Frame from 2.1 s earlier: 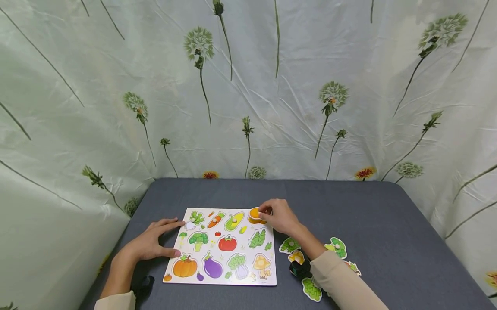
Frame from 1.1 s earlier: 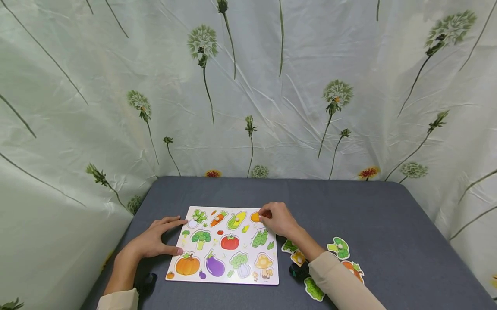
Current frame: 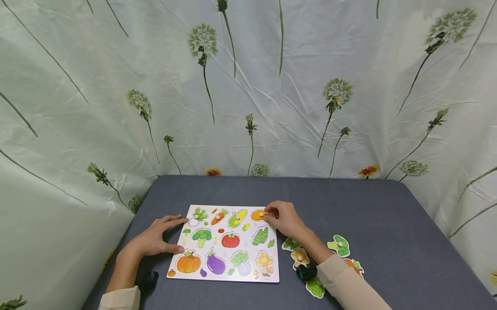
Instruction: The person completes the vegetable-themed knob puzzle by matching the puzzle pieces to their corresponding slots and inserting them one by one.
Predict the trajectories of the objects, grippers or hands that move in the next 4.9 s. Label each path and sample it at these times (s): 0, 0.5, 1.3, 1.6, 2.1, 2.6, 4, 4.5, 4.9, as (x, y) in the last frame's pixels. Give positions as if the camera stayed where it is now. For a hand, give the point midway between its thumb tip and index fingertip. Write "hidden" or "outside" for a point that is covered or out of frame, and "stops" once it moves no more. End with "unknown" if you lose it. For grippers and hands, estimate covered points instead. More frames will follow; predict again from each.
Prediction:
green broccoli puzzle piece: (339, 246) (339, 246) (339, 246) (339, 246) (339, 246) (340, 244) (330, 235) (311, 227) (292, 223)
right hand: (262, 217) (275, 217) (303, 223) (313, 227) (327, 238) (330, 245) (329, 237) (309, 229) (290, 224)

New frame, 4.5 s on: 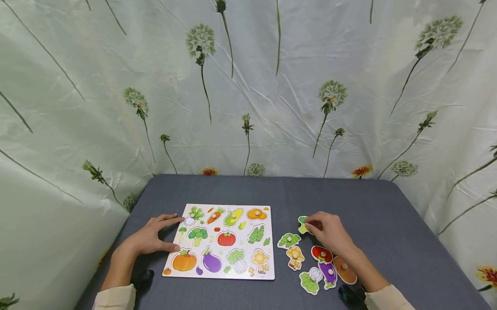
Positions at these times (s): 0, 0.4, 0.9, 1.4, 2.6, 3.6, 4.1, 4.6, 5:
green broccoli puzzle piece: (306, 225) (288, 220) (265, 218) (247, 221) (209, 231) (197, 236) stops
right hand: (304, 227) (285, 223) (262, 221) (245, 223) (205, 234) (192, 238) (192, 237) (192, 237) (200, 234)

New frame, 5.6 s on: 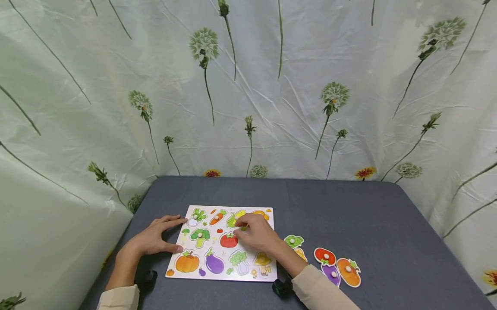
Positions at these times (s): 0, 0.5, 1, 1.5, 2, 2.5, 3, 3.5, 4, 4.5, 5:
red tomato puzzle piece: (325, 257) (325, 257) (325, 257) (325, 257) (325, 257) (325, 255) (321, 254) (312, 242) (294, 234) (275, 232) (256, 232)
right hand: (232, 231) (256, 231) (281, 232) (304, 238) (315, 249) (320, 258) (317, 257) (308, 244) (291, 238) (271, 235) (252, 235)

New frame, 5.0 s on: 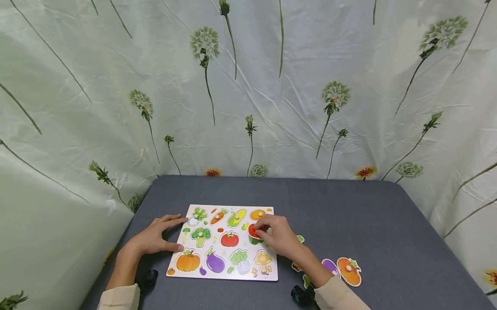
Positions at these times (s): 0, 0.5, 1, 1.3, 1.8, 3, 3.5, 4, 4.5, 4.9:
red tomato puzzle piece: (256, 232) (240, 236) (233, 239) (230, 240) stops
right hand: (252, 234) (236, 238) (228, 240) (224, 241) (224, 240) (262, 236) (280, 237) (288, 243) (290, 242) (293, 241)

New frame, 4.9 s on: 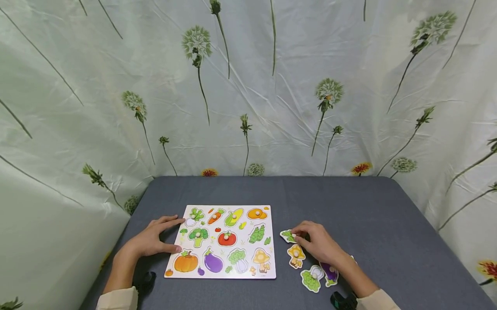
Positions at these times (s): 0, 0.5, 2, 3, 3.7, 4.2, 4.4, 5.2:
green pea pod puzzle piece: (290, 236) (290, 231) (258, 234) stops
right hand: (290, 238) (288, 234) (255, 238) (255, 238) (255, 239) (258, 238) (264, 236) (295, 239)

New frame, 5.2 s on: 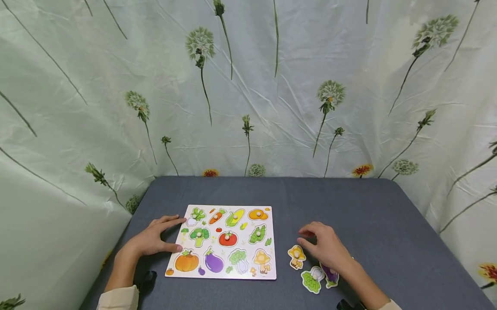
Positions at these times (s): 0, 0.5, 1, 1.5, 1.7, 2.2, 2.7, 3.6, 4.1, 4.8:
orange pumpkin puzzle piece: (346, 268) (346, 268) (346, 268) (346, 268) (346, 268) (346, 267) (339, 256) (318, 240) (289, 237) (261, 242)
right hand: (296, 240) (317, 251) (333, 264) (340, 268) (343, 270) (343, 269) (338, 258) (316, 242) (285, 242) (257, 245)

